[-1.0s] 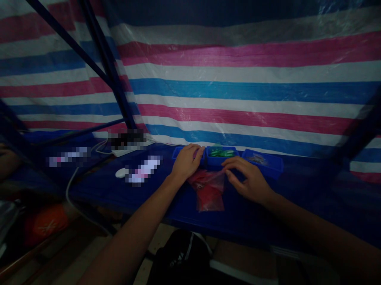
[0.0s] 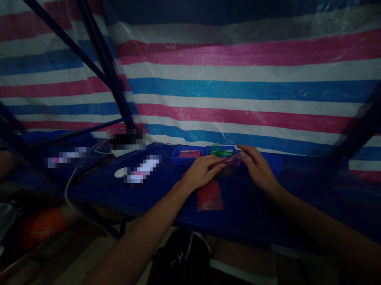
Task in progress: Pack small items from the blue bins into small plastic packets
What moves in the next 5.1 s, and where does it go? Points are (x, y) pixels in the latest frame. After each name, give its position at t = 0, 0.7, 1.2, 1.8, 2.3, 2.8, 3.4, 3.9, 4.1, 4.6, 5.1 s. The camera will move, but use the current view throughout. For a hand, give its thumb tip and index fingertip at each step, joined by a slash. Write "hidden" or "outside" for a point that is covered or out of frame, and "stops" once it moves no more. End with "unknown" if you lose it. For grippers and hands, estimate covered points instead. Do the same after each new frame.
red plastic packet with small parts: (229, 164) (227, 164) (228, 162) (229, 165) (228, 165) (225, 164) (226, 169) (233, 162) (231, 163) (198, 144) (193, 150)
left hand: (224, 167)/(230, 161) (223, 160)/(224, 160) (225, 162)/(224, 162) (228, 165)/(227, 163) (224, 161)/(222, 157) (233, 174)/(233, 165) (231, 176)/(231, 175) (228, 168)/(227, 155) (232, 171)/(226, 150) (193, 143)/(188, 136) (186, 150)/(184, 145)
right hand: (241, 156)/(237, 148) (236, 159)/(234, 161) (236, 160)/(235, 160) (235, 162)/(234, 160) (234, 162)/(235, 162) (231, 166)/(228, 165) (231, 167)/(231, 166) (239, 156)/(241, 156) (238, 157)/(240, 157) (240, 155)/(238, 159) (236, 157)/(235, 161)

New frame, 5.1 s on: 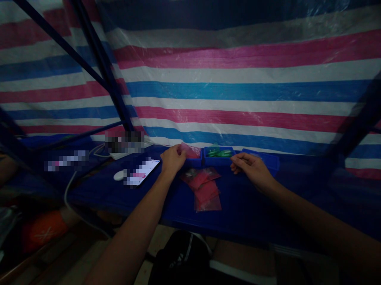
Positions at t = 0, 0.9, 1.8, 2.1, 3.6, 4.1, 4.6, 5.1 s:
red plastic packet with small parts: (207, 176) (207, 176) (203, 177) (202, 177) (221, 166) (220, 166) (224, 171) (225, 166)
left hand: (185, 151)/(183, 147) (197, 157)/(195, 155) (206, 166)/(196, 157) (206, 165)/(199, 157) (222, 169)/(221, 167) (227, 176)/(229, 165) (224, 172)/(229, 170) (225, 174)/(224, 168)
right hand: (233, 158)/(233, 161) (230, 162)/(230, 166) (218, 191)/(207, 183) (219, 185)/(208, 178) (227, 168)/(226, 165) (226, 168)/(223, 164) (227, 168)/(225, 162) (230, 164)/(230, 163)

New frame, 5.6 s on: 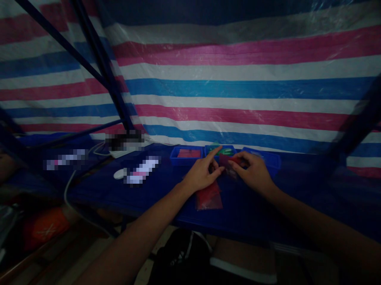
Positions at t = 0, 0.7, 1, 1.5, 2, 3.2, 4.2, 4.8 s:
red plastic packet with small parts: (227, 165) (226, 162) (225, 161) (191, 144) (191, 147) (194, 152) (188, 152) (188, 152)
red plastic packet with small parts: hidden hidden hidden (202, 180) (202, 180) (202, 180) (202, 180) (214, 168)
left hand: (223, 169)/(223, 148) (223, 166)/(222, 163) (222, 167)/(222, 161) (188, 146)/(191, 143) (186, 148)/(188, 148) (200, 162)/(202, 156) (202, 161)/(200, 157) (209, 156)/(213, 153)
right hand: (231, 163)/(232, 161) (228, 164)/(228, 152) (228, 165)/(229, 153) (231, 160)/(230, 154) (230, 162)/(230, 156) (219, 194)/(209, 190) (218, 189)/(207, 188) (226, 167)/(225, 165)

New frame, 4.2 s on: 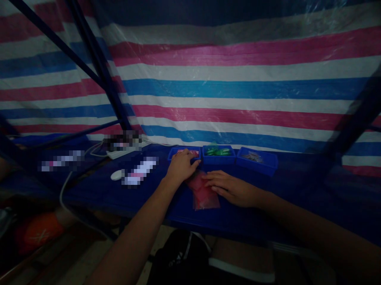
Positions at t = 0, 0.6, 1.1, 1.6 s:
red plastic packet with small parts: (200, 181) (212, 169) (222, 166) (224, 162)
left hand: (200, 161)/(198, 157) (207, 157)/(211, 153) (217, 166)/(217, 166) (217, 165)/(218, 160)
right hand: (216, 190)/(205, 189) (224, 167)/(223, 165) (227, 162)/(229, 153) (230, 160)/(232, 151)

